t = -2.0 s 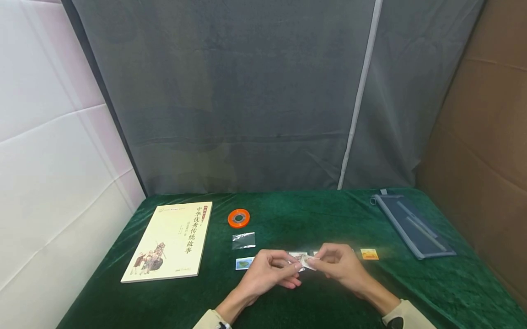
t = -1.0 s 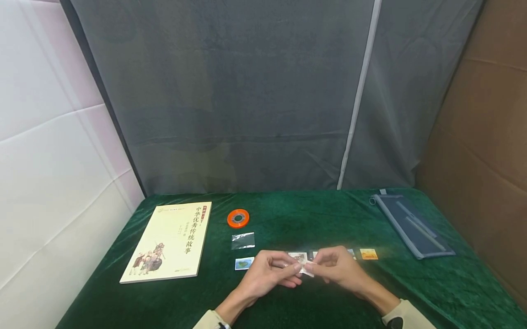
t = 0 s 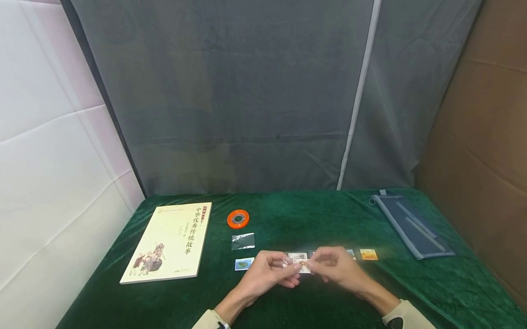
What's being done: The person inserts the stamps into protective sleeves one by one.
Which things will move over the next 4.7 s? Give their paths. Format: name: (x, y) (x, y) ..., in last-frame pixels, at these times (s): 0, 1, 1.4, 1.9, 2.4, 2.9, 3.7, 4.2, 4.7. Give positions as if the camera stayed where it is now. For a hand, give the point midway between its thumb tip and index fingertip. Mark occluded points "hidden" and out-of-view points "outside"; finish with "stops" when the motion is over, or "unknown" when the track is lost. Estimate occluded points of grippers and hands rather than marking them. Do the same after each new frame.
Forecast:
white picture stamp: (302, 267) (300, 270) (299, 271) (298, 273) (301, 272) (277, 254) (273, 260) (268, 260) hidden
clear plastic stamp sleeve: (300, 267) (299, 270) (298, 271) (298, 272) (300, 271) (275, 253) (272, 260) (266, 260) hidden
left hand: (289, 267) (290, 270) (290, 272) (291, 274) (291, 268) (261, 245) (255, 251) (239, 237) (231, 239)
right hand: (298, 265) (296, 267) (296, 268) (295, 267) (295, 265) (269, 247) (263, 254) (251, 253) (235, 260)

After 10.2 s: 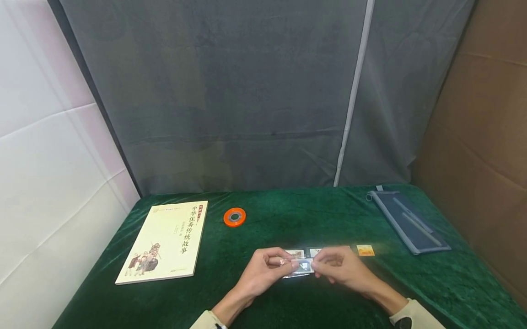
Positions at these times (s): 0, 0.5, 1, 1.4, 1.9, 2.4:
blue landscape stamp: (303, 267) (302, 271) (302, 272) (300, 273) (293, 263) (252, 255)
clear plastic stamp sleeve: (300, 268) (299, 270) (299, 271) (299, 272) (291, 262) (251, 254)
left hand: (285, 263) (286, 265) (287, 265) (287, 266) (279, 254) (239, 243)
right hand: (302, 266) (301, 268) (301, 271) (300, 271) (281, 254) (241, 249)

